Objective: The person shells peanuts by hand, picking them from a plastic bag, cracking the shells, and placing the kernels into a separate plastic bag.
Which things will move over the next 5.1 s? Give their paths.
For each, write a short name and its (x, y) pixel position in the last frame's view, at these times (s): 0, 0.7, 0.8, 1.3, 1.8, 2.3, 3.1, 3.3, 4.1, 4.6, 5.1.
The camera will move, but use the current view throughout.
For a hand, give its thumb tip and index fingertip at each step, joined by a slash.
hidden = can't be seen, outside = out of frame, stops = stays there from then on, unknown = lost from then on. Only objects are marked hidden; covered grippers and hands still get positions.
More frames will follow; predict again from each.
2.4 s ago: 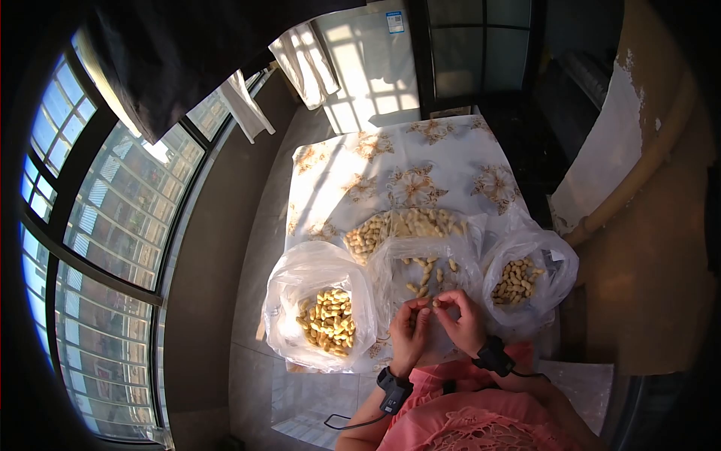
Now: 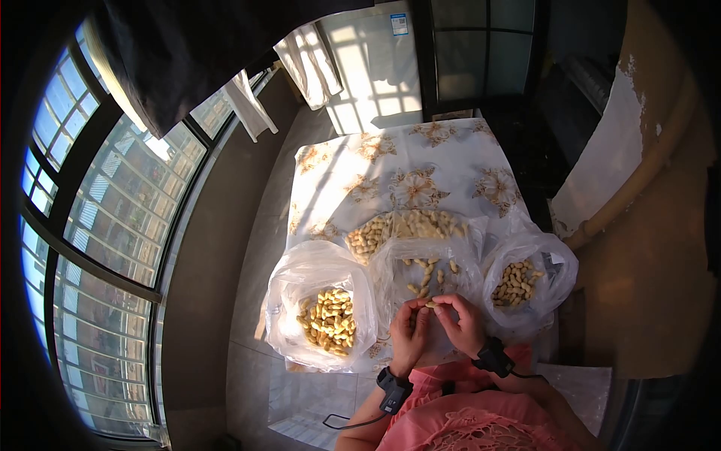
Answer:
peanut in shell: (430, 304) (431, 304) (431, 304) (431, 305) (431, 305) (432, 305) (436, 301) (418, 316) (423, 313) stops

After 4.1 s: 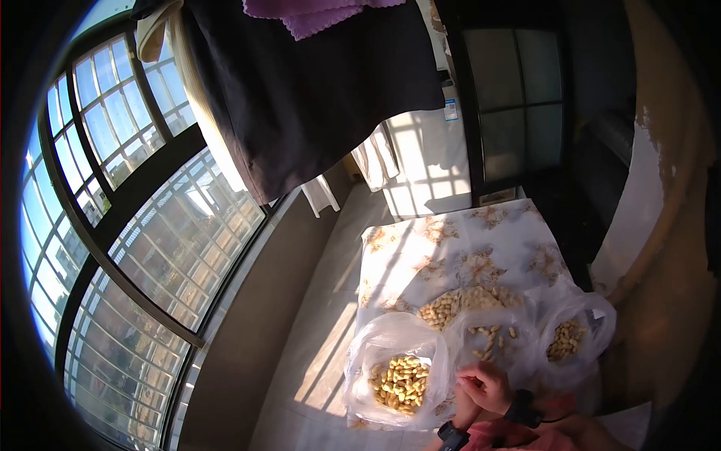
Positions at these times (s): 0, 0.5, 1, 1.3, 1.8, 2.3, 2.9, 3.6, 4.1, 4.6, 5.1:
right hand: (463, 380)/(460, 374) (500, 374)/(498, 367) (493, 379)/(493, 369) (495, 375)/(498, 366) (495, 374)/(497, 363) (496, 370)/(497, 363) (498, 371)/(498, 362) stops

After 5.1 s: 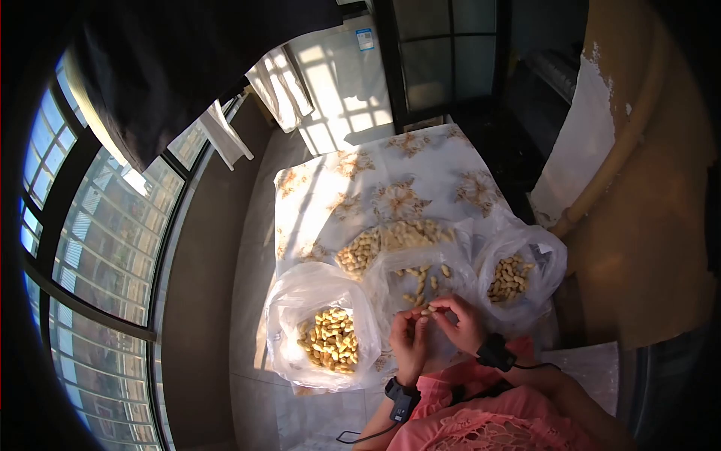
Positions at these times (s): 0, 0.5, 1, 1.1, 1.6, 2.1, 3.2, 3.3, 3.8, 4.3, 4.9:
left hand: (423, 317)/(421, 310) (421, 316)/(420, 312) (423, 316)/(421, 312) (422, 316)/(422, 312) (421, 317)/(418, 311) (423, 316)/(421, 312) (404, 320)/(412, 310) (405, 320)/(412, 309) (418, 319)/(421, 311) (424, 316)/(426, 316) (428, 319)/(426, 314)
right hand: (436, 314)/(436, 304) (434, 319)/(432, 307) (432, 321)/(430, 309) (432, 322)/(430, 309) (433, 320)/(432, 309) (434, 319)/(434, 308) (428, 328)/(424, 323) (430, 331)/(426, 324) (423, 341)/(422, 327) (432, 328)/(431, 318) (438, 321)/(439, 308)

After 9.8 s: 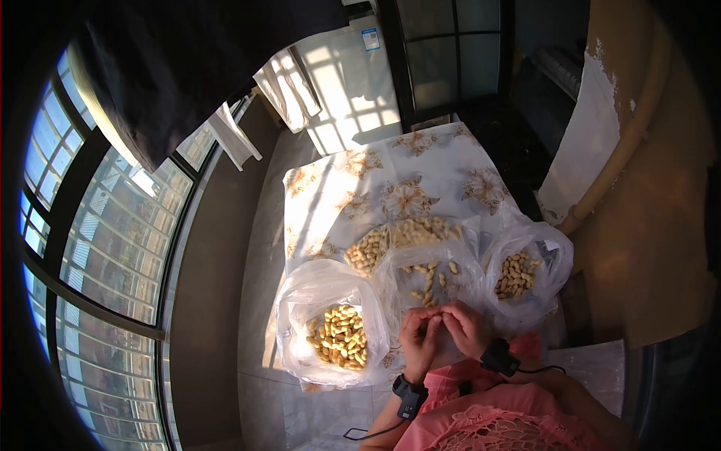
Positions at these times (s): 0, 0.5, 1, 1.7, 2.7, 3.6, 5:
left hand: (438, 316)/(436, 312) (426, 314)/(430, 309) (424, 317)/(426, 310) (425, 318)/(424, 302) (434, 315)/(434, 304) (429, 315)/(427, 309) (432, 315)/(428, 309)
right hand: (446, 315)/(439, 310) (438, 325)/(434, 311) (442, 325)/(443, 317) (489, 290)/(491, 283) (441, 317)/(442, 310) stops

